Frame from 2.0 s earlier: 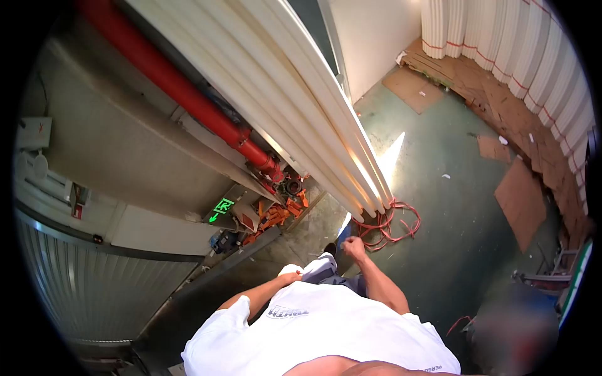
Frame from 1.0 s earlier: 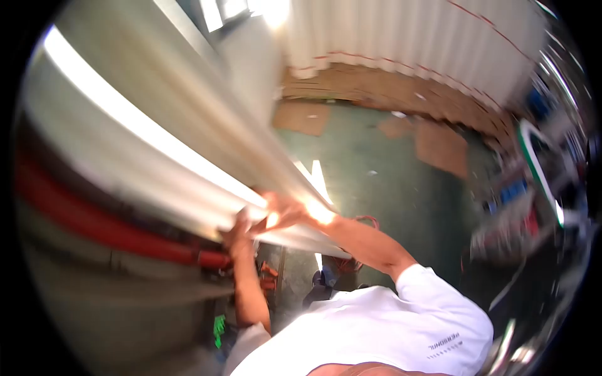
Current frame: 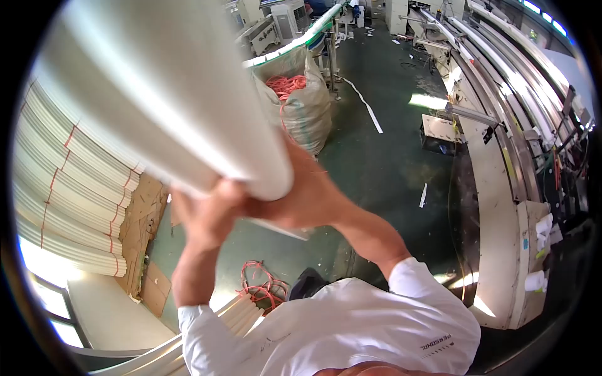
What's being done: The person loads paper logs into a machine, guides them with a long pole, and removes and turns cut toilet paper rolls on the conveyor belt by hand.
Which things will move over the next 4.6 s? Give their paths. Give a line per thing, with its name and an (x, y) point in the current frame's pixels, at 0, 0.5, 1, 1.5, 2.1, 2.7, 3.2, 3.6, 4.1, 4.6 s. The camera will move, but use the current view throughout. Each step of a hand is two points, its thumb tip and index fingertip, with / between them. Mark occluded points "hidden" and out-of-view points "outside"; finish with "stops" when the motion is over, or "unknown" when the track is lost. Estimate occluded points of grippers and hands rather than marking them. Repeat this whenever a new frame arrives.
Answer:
bundle of long white paper tubes: (235, 174) (399, 43) (424, 38) (421, 51) (428, 43) (472, 25) (490, 13) (511, 10) (522, 26) (526, 34)
single long white paper tube: hidden hidden hidden hidden hidden hidden (487, 12) (509, 24) (492, 25) (490, 23)
left hand: (232, 182)/(219, 137) (385, 39)/(376, 10) (412, 30)/(409, 19) (414, 46)/(416, 50) (422, 24)/(429, 29) (465, 13)/(471, 17) (481, 5)/(488, 10) (503, 11)/(504, 14) (493, 22)/(492, 23) (490, 21)/(489, 22)
right hand: (242, 213)/(237, 131) (383, 79)/(401, 63) (413, 65)/(424, 62) (411, 69)/(415, 69) (432, 44)/(442, 48) (484, 36)/(491, 42) (503, 28)/(511, 38) (530, 31)/(534, 31) (542, 49)/(544, 45) (546, 58)/(548, 53)

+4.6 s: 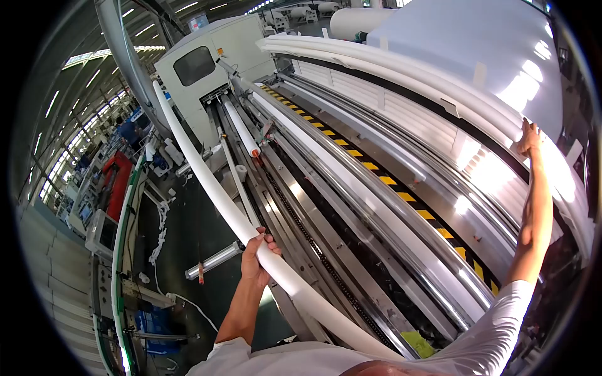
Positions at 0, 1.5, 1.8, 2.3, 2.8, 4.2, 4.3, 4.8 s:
bundle of long white paper tubes: (433, 83) (283, 141) stops
single long white paper tube: (263, 254) (338, 170) (399, 92) (469, 80) (498, 104) hidden hidden hidden
long dark pole with taped handle: (170, 253) (170, 253) (170, 253) (170, 253) (170, 253) (170, 253) (170, 253) (157, 259)
left hand: (260, 236)/(263, 230) (318, 126)/(323, 133) (350, 45)/(363, 49) (393, 124)/(400, 123) (266, 279)/(269, 278) (208, 320)/(209, 322) (193, 317)/(195, 318) (171, 275)/(177, 276)
right hand: (521, 145)/(524, 117) (465, 346)/(487, 317) unknown

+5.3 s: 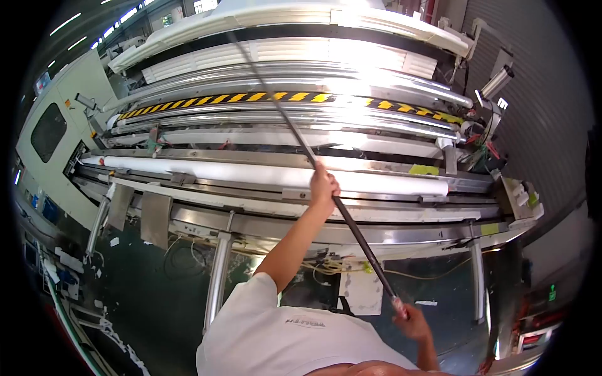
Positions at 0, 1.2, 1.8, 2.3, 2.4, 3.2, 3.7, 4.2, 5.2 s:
long dark pole with taped handle: (325, 180) (336, 100) (335, 101) (309, 89) (304, 84) (296, 89) (300, 97) (292, 175) (146, 280)
left hand: (318, 162)/(328, 175) (346, 99)/(351, 108) (346, 103)/(348, 107) (312, 86)/(321, 95) (307, 83)/(315, 91) (299, 80)/(307, 88) (303, 90)/(312, 98) (300, 169)/(303, 183) outside
right hand: (397, 320)/(398, 312) (362, 263)/(374, 253) (367, 255)/(378, 243) (370, 236)/(381, 222) (362, 228)/(374, 212) (348, 227)/(360, 213) (354, 235)/(365, 220) (382, 295)/(386, 291) (235, 314)/(237, 311)

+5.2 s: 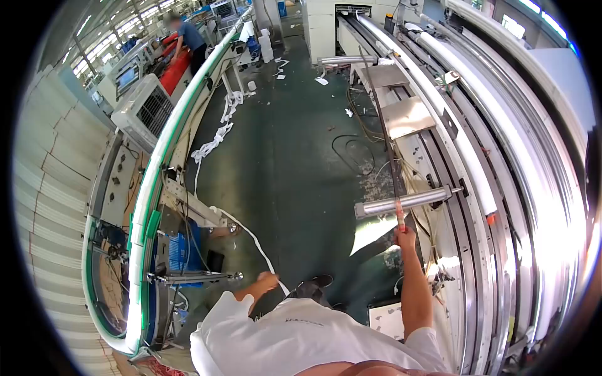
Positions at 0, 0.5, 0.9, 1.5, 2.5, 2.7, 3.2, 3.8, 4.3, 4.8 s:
long dark pole with taped handle: (386, 136) (406, 120) (406, 120) (406, 120) hidden hidden hidden hidden hidden hidden
left hand: (278, 278)/(277, 281) (262, 270)/(264, 273) (230, 235)/(233, 237) (218, 150)/(220, 153) (215, 48)/(214, 50) (212, 46)/(210, 49) (211, 50)/(208, 52) (213, 49)/(209, 51) (212, 54)/(210, 59) (214, 39)/(211, 40)
right hand: (395, 232)/(397, 232) (342, 320)/(343, 320) (307, 263)/(308, 265) (295, 158)/(295, 160) (260, 58)/(261, 58) (235, 41)/(235, 41) (217, 47)/(212, 47) (218, 46)/(214, 47) (218, 46)/(214, 46) (227, 42)/(226, 44)

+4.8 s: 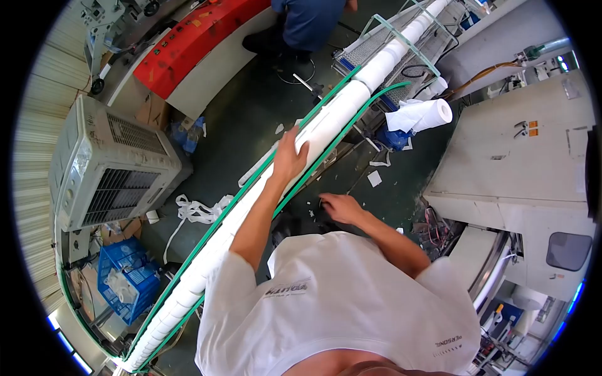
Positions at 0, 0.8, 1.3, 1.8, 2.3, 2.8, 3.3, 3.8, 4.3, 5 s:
toilet paper roll with loose tail: (435, 113) (435, 113) (435, 113) (435, 113) (435, 111) (443, 107) (469, 130) (475, 143) (478, 142) (480, 163)
left hand: (306, 144)/(296, 127) (316, 145)/(308, 128) (311, 152)/(304, 138) (331, 143)/(314, 142) (457, 114)/(451, 97) (462, 113)/(459, 97) (494, 133)/(485, 119) (501, 139)/(483, 121) (509, 135)/(491, 117) (498, 150)/(491, 139)
right hand: (328, 207)/(323, 197) (392, 257)/(390, 258) (411, 254)/(408, 255) (448, 211)/(445, 209) (463, 193)/(460, 193) (478, 151)/(475, 150) (498, 125)/(496, 101) (496, 108)/(497, 102) (504, 119)/(503, 109) (500, 141)/(495, 142)

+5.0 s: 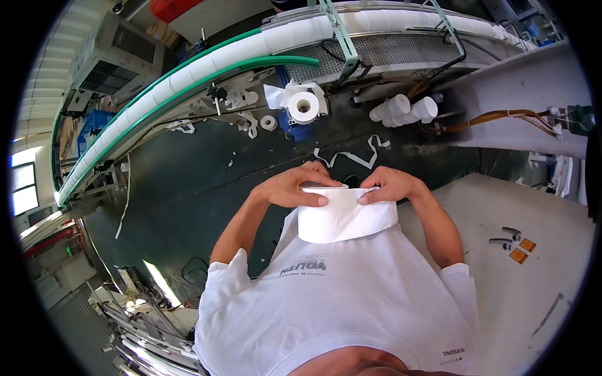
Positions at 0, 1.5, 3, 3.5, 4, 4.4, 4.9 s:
toilet paper roll with loose tail: (329, 214) (344, 172) (395, 68) (409, 53) (419, 62) (405, 74) (405, 74)
white toilet paper roll: hidden hidden (461, 21) outside (411, 25) (390, 36) (387, 33)
white toilet paper roll: hidden hidden outside outside (467, 2) (454, 17) (453, 5)
left hand: (321, 209)/(337, 184) (360, 145)/(364, 129) (392, 34)/(384, 41) (407, 19)/(402, 23) (418, 28)/(411, 28) (399, 40)/(390, 40) (398, 36)/(386, 39)
right hand: (361, 205)/(360, 200) (386, 132)/(378, 118) (464, 26)/(465, 21) outside (458, 7)/(461, 3) (451, 21)/(460, 15) (458, 15)/(455, 2)

